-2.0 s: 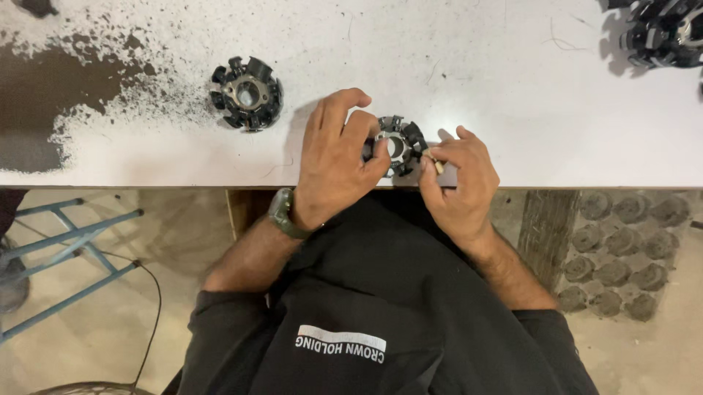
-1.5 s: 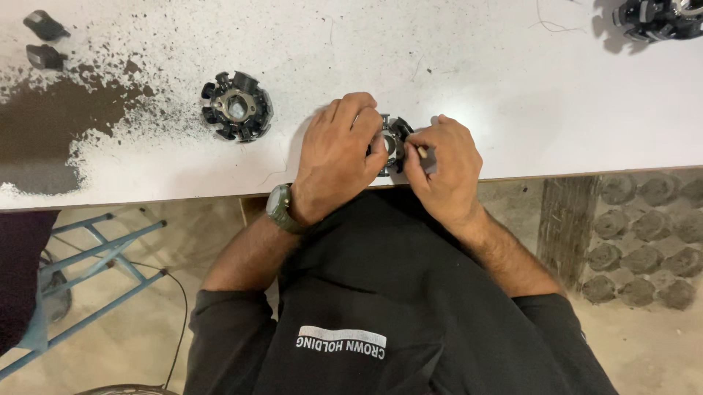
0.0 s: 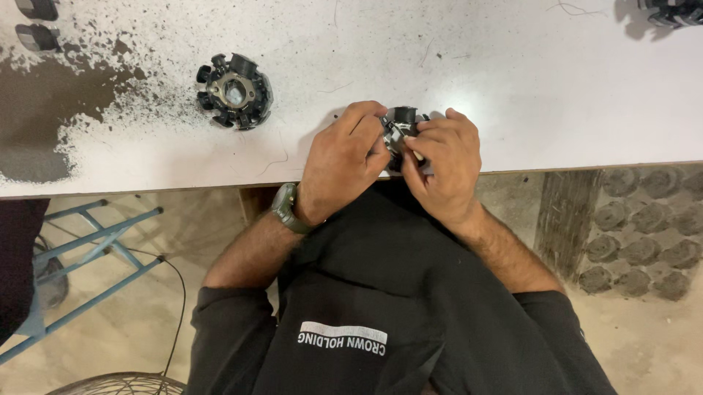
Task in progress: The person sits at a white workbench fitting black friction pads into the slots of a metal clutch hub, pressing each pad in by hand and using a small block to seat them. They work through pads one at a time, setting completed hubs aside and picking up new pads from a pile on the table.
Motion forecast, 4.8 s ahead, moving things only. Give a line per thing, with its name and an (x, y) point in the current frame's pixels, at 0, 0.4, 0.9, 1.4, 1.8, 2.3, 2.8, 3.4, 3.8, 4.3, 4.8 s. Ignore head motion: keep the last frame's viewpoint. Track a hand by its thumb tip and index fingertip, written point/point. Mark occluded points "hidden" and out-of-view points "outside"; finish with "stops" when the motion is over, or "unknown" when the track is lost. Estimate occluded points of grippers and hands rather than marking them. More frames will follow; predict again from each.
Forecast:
metal hub with black segments: (402, 138) (405, 146) (538, 74) stops
metal hub with black segments: (234, 92) (234, 92) (339, 129) (387, 135) (385, 135) (388, 137) (388, 138) (388, 139) (389, 140) (391, 141) (394, 145)
small blade with taped grip: (417, 155) (436, 147) (506, 124) (423, 154) (417, 154) (422, 153) (419, 161) (428, 149) (424, 149) (422, 139) (415, 155)
left hand: (379, 140)/(378, 132) (355, 136)/(343, 117) (362, 146)/(342, 61) (393, 148)/(387, 128) (384, 143)/(382, 131) (387, 138)/(380, 132) (386, 139)/(384, 132) (388, 140)/(378, 120) (385, 134)/(380, 119) (385, 137)/(386, 126) (380, 134)/(380, 123)
right hand: (404, 146)/(410, 140) (428, 139)/(433, 133) (496, 121)/(518, 112) (414, 149)/(419, 142) (408, 149)/(411, 140) (411, 149)/(417, 142) (412, 148)/(410, 142) (419, 143)/(425, 135) (414, 146)/(420, 134) (413, 139)/(418, 129) (406, 152)/(410, 143)

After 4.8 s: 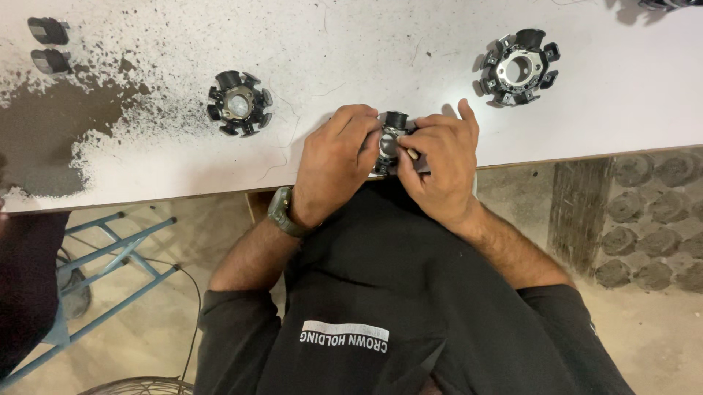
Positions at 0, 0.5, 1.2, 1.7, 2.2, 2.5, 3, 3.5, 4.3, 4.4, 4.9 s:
metal hub with black segments: (389, 144) (390, 143) (474, 81) (481, 72) stops
metal hub with black segments: (238, 104) (238, 104) (301, 112) (363, 136) (363, 136) (366, 139) (364, 138) (368, 136) (365, 140) stops
small blade with taped grip: (412, 153) (411, 155) (489, 75) (403, 141) (403, 147) (400, 150) (394, 149) (399, 149) (404, 143) (403, 142) (399, 138)
left hand: (376, 134)/(375, 124) (372, 145)/(369, 136) (333, 133)/(277, 64) (368, 142)/(357, 134) (371, 152)/(366, 135) (365, 141)/(359, 130) (372, 145)/(366, 138) (367, 138)/(359, 136) (365, 137)/(354, 116) (363, 131)/(360, 113) (362, 140)/(360, 126)
right hand: (403, 151)/(406, 142) (402, 151)/(403, 144) (484, 81)/(488, 74) (395, 140)/(395, 131) (394, 146)/(395, 136) (392, 147)/(391, 138) (387, 144)/(389, 136) (390, 146)/(391, 138) (396, 139)/(399, 132) (394, 138)/(396, 131) (390, 137)/(390, 130)

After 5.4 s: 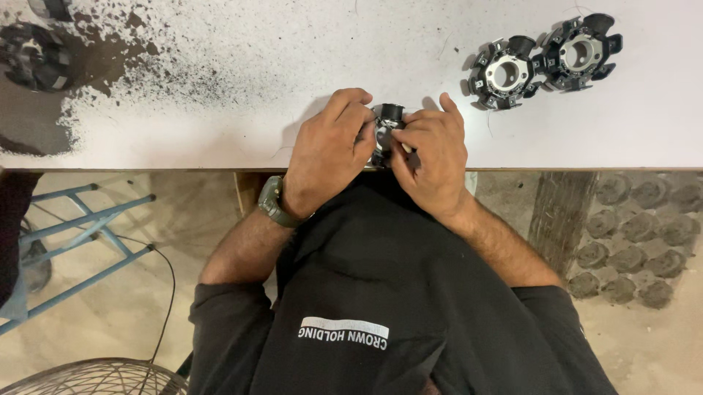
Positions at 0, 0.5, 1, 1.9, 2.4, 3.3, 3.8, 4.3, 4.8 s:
metal hub with black segments: (384, 135) (386, 136) (387, 136) (580, 50) hidden hidden hidden hidden hidden
small blade with taped grip: (405, 147) (405, 149) (410, 152) (628, 143) (628, 154) (485, 112) (489, 105) (493, 115) (482, 123)
left hand: (370, 127)/(367, 119) (368, 134)/(366, 123) (378, 136)/(365, 108) (556, 101)/(626, 18) (560, 150)/(598, 87) unknown
right hand: (395, 141)/(398, 135) (394, 142)/(398, 137) (398, 140)/(400, 134) (620, 151)/(644, 153) (639, 162)/(659, 163) (500, 119)/(507, 105) (502, 109)/(509, 101) (505, 119)/(517, 106) (497, 131)/(495, 124)

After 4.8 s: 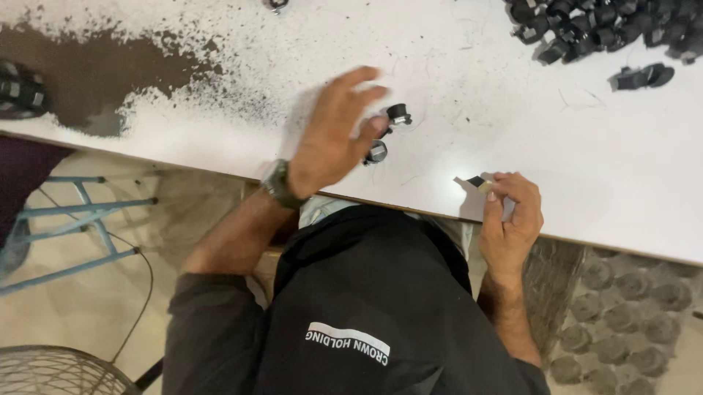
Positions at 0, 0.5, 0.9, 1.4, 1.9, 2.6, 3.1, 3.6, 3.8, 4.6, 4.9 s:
small blade with taped grip: (483, 184) (442, 180) (420, 173) (428, 180) (423, 221) (418, 224) (413, 218) (437, 177) (427, 179) (426, 193) (414, 224)
small black round pad: (376, 151) (381, 166) (405, 181) (409, 187) (412, 189) (412, 190) (410, 191) (411, 188) (409, 188) (406, 192) (408, 194)
left hand: (381, 118)/(382, 97) (389, 175)/(386, 152) (385, 181)/(411, 152) (389, 199)/(389, 194) (393, 206)/(396, 199) (396, 197)/(394, 196) (395, 200)/(396, 199) (391, 194)/(394, 172) (387, 195)/(389, 186) (386, 199)/(382, 194) (389, 204)/(385, 199)
right hand: (496, 193)/(495, 187) (443, 195)/(444, 182) (400, 196)/(415, 177) (403, 202)/(421, 187) (417, 214)/(422, 212) (413, 215)/(417, 216) (413, 212)/(412, 217) (411, 207)/(428, 186) (403, 201)/(418, 184) (413, 207)/(419, 200) (405, 214)/(411, 212)

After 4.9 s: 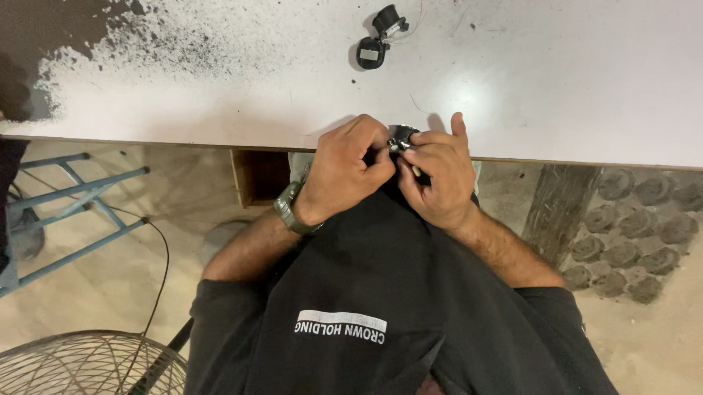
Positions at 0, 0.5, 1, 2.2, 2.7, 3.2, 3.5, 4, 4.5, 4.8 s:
small blade with taped grip: (414, 168) (430, 145) (447, 120) (448, 145) (422, 168) (420, 168) (419, 169) (422, 168) (421, 168) (424, 161)
small black round pad: (403, 137) (399, 138) (472, 71) stops
small black round pad: (370, 53) (370, 53) (375, 100) (408, 131) stops
left hand: (383, 150)/(377, 146) (386, 153)/(380, 147) (371, 110)/(381, 81) (395, 150)/(393, 137) (390, 147)/(392, 142) (392, 141)/(390, 139) (390, 141)/(390, 139) (401, 144)/(395, 145) (392, 139)/(390, 140) (392, 142)/(392, 141)
right hand: (402, 157)/(410, 155) (405, 155)/(409, 159) (449, 139)/(436, 130) (431, 154)/(433, 152) (412, 153)/(416, 154) (411, 157)/(413, 155) (413, 159)/(418, 162) (412, 153)/(416, 155) (413, 154)/(416, 154) (414, 156)/(413, 159)

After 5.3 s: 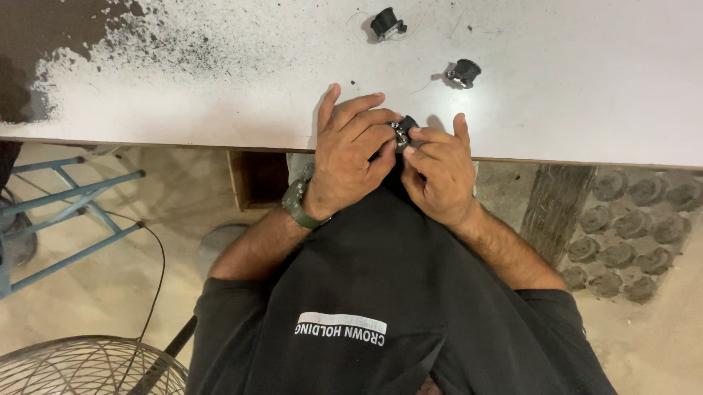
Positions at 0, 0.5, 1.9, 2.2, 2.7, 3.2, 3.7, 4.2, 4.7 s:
small blade with taped grip: (426, 149) (430, 137) (412, 162) (421, 170) (452, 126) (411, 99) (430, 118) (424, 165) (419, 164)
small black round pad: (404, 129) (411, 133) (413, 136) (407, 137) (467, 78) stops
small black round pad: (386, 23) (386, 23) (386, 23) (386, 23) (388, 24) (383, 120) (408, 132) stops
left hand: (391, 141)/(391, 138) (384, 139)/(385, 105) (389, 145)/(383, 141) (390, 146)/(385, 143) (388, 37)/outside (371, 131)/(383, 106) (392, 142)/(392, 137) (387, 148)/(391, 141) (396, 146)/(398, 142)
right hand: (411, 148)/(409, 153) (430, 142)/(420, 138) (407, 163)/(417, 157) (412, 158)/(416, 157) (448, 141)/(442, 135) (386, 137)/(399, 109) (404, 147)/(423, 133) (414, 156)/(418, 151) (408, 151)/(414, 151)

